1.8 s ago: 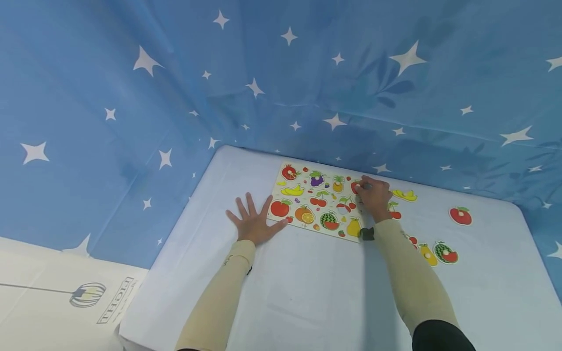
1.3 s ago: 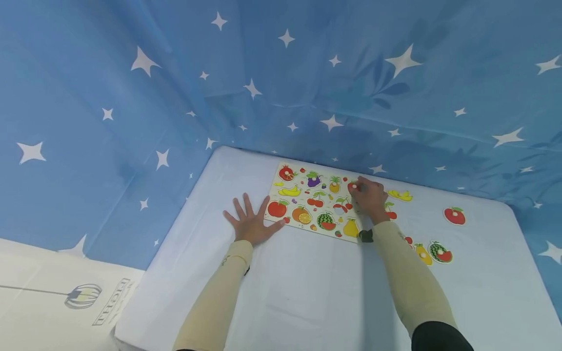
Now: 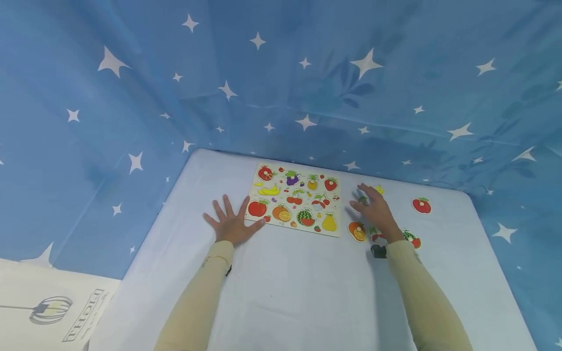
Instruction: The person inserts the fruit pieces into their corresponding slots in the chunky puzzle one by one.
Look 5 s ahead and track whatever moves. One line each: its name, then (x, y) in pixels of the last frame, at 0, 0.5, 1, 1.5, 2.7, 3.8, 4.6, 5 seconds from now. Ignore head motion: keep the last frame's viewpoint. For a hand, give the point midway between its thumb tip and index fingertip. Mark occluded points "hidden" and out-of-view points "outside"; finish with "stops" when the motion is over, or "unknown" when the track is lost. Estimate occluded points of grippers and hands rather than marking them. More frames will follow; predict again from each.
yellow banana puzzle piece: (377, 190) (377, 190) (377, 190) (371, 189) (370, 191) (350, 185) (305, 181) (282, 188)
right hand: (359, 194) (373, 196) (380, 192) (379, 190) (379, 192) (360, 184) (311, 180) (289, 187)

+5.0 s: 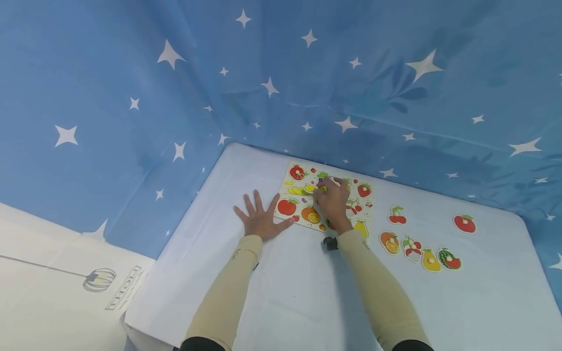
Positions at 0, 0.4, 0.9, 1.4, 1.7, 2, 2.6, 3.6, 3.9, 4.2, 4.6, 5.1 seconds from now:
yellow banana puzzle piece: (313, 189) (299, 192) stops
right hand: (321, 189) (306, 190) (303, 190) (302, 189) (302, 187) (305, 184) (320, 188) (359, 200) (373, 203) (388, 208) (397, 214) (402, 214)

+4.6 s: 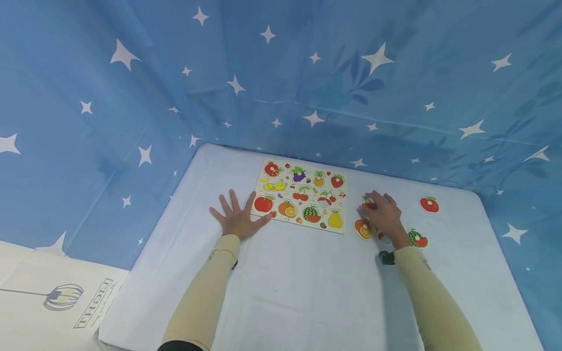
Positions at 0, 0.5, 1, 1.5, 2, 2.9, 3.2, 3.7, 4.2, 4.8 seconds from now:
red cherries puzzle piece: (369, 203) (370, 203) (369, 204) (361, 201) (350, 197) (316, 194) (306, 193) (301, 193) stops
right hand: (368, 203) (372, 202) (373, 202) (369, 199) (356, 194) (320, 192) (311, 191) (305, 191) stops

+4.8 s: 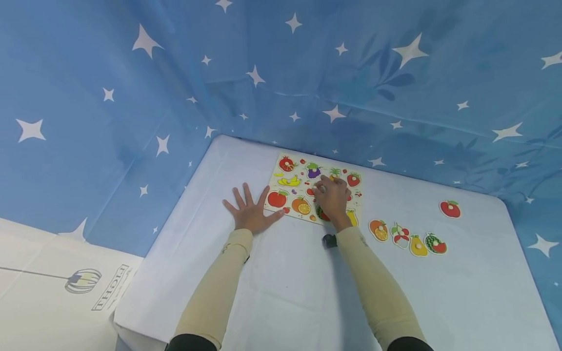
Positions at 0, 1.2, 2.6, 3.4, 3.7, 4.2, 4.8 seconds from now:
red and white fruit puzzle piece: (400, 235) (400, 235) (400, 235) (400, 235) (401, 232) (401, 231) (394, 222)
right hand: (319, 188) (355, 191) (402, 218) (409, 233) (409, 231) (409, 228) (403, 217)

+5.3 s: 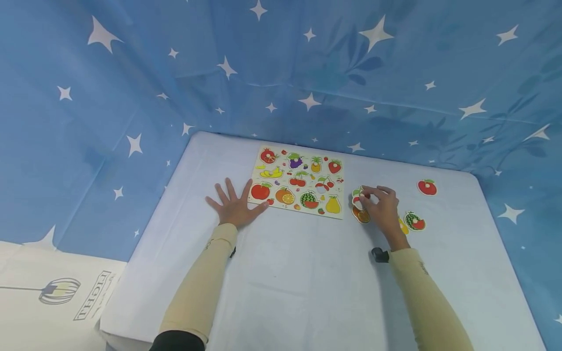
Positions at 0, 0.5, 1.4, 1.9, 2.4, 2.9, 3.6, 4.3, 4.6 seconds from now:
red and white fruit puzzle piece: (360, 199) (340, 191) (325, 185) stops
right hand: (367, 195) (349, 188) (330, 183) (329, 182) (329, 183) (328, 183) (351, 179) (400, 172) (417, 172)

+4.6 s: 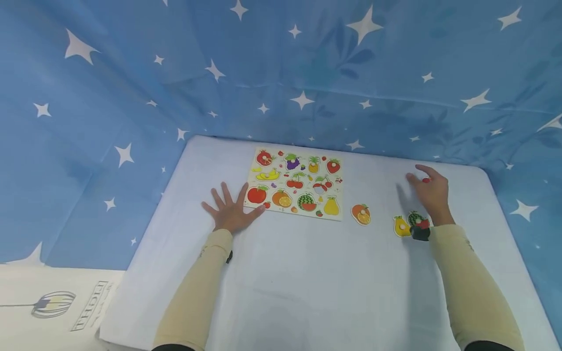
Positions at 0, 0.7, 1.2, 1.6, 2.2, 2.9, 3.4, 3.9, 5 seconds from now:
red apple puzzle piece: (429, 181) (432, 184) (432, 185) (431, 186) (425, 188) (389, 182) (359, 182) (331, 183) (266, 191)
right hand: (420, 169) (438, 183) (439, 185) (441, 187) (439, 187) (398, 181) (366, 180) (339, 182) (271, 188)

